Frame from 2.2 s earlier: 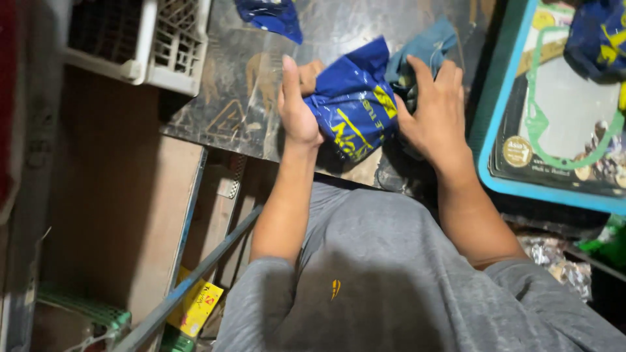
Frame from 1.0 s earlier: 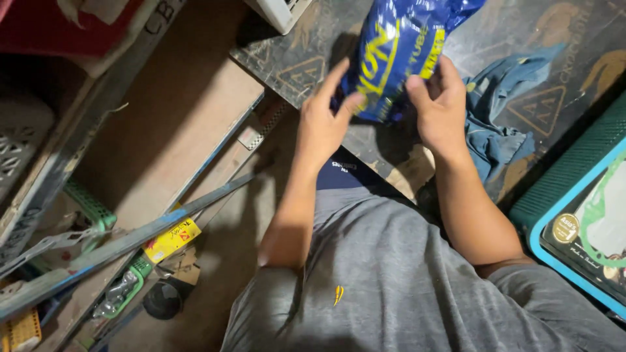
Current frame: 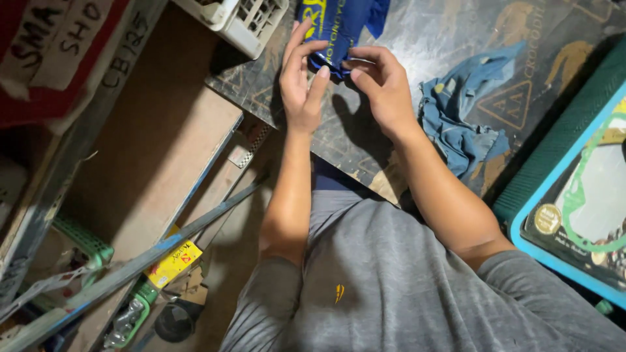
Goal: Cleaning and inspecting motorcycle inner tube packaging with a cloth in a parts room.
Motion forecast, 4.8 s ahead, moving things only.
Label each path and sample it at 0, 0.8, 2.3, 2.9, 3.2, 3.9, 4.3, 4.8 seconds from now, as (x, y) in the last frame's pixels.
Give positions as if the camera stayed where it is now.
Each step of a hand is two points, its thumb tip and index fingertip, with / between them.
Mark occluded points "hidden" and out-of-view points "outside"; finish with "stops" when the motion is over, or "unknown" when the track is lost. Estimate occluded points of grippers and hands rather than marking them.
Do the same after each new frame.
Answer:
blue motorcycle tube packet: (335, 22) (344, 6) stops
blue-gray cloth: (465, 110) (465, 110) (465, 110) (465, 110) (465, 110) (465, 110) (544, 121) outside
blue motorcycle tube packet: outside outside outside outside outside (497, 95) (483, 83) (482, 107)
left hand: (328, 72)/(329, 49) (579, 169)/(588, 159) outside outside outside (505, 134)/(497, 115) (485, 130)/(473, 68) (463, 136)/(501, 80)
right hand: (357, 77)/(355, 53) (553, 178)/(590, 150) outside outside outside (497, 144)/(497, 167) (482, 147)/(518, 107) outside

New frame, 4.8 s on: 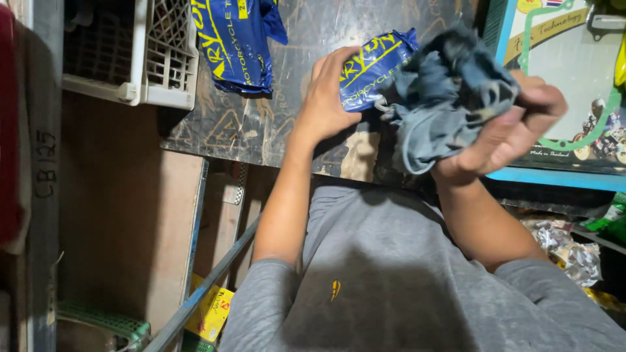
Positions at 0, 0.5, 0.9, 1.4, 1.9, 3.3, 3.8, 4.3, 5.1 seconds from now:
blue-gray cloth: (448, 98) (406, 51) (380, 54) (395, 36) (377, 41) (448, 39) (429, 46) (440, 40) (425, 34)
blue motorcycle tube packet: (377, 70) (368, 74) (367, 72) (361, 78) (396, 66) (401, 72) (402, 67) (388, 64) (369, 62)
left hand: (362, 108)/(358, 49) (364, 106)/(340, 51) (359, 101)/(336, 55) (363, 111)/(335, 57) (348, 97)/(337, 67) (401, 67)/(397, 34) (406, 57)/(398, 32) (394, 60)/(384, 30) (383, 56)/(371, 24)
right hand: (511, 111)/(519, 93) (402, 78)/(405, 33) (364, 91)/(364, 54) (382, 59)/(385, 30) (343, 94)/(337, 61) (453, 72)/(449, 29) (422, 87)/(422, 53) (450, 86)/(434, 39) (405, 61)/(403, 44)

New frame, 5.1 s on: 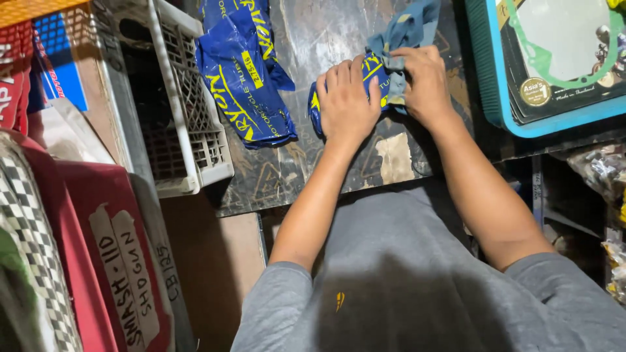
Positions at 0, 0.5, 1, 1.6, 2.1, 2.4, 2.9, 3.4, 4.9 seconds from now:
blue-gray cloth: (406, 41) (391, 38) (393, 40) (416, 48) (401, 37) (401, 37) (406, 50) (407, 44) (364, 52)
blue motorcycle tube packet: (362, 90) (361, 86) (358, 85) (368, 87) (358, 87) (358, 87) (360, 86) (363, 83) (399, 65)
left hand: (374, 81)/(357, 55) (373, 77)/(358, 48) (372, 81)/(357, 50) (372, 79)/(358, 50) (373, 79)/(360, 49) (375, 79)/(359, 50) (382, 87)/(364, 55) (360, 111)/(342, 60) (364, 100)/(358, 76)
right hand: (394, 79)/(390, 64) (390, 81)/(381, 49) (394, 87)/(390, 69) (392, 64)/(387, 43) (395, 80)/(388, 57) (387, 55)/(379, 35) (388, 90)/(382, 64) (406, 64)/(399, 53) (358, 93)/(361, 46)

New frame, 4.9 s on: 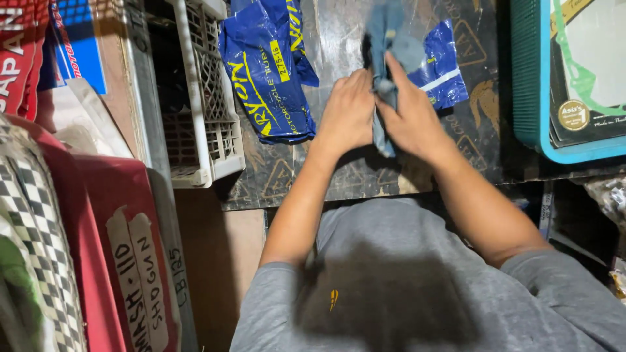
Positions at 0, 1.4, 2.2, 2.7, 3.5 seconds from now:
blue-gray cloth: (391, 61) (423, 54) (450, 75) (438, 80) (460, 72)
blue motorcycle tube packet: (425, 76) (402, 92) (404, 107) (387, 80) (415, 98)
left hand: (385, 109)/(381, 84) (400, 125)/(393, 67) (391, 107)/(364, 120) (394, 108)/(399, 85) (403, 97)/(401, 73)
right hand: (381, 102)/(389, 54) (430, 58)/(427, 30) (485, 78)/(474, 95) (407, 126)/(414, 98) (448, 49)/(440, 31)

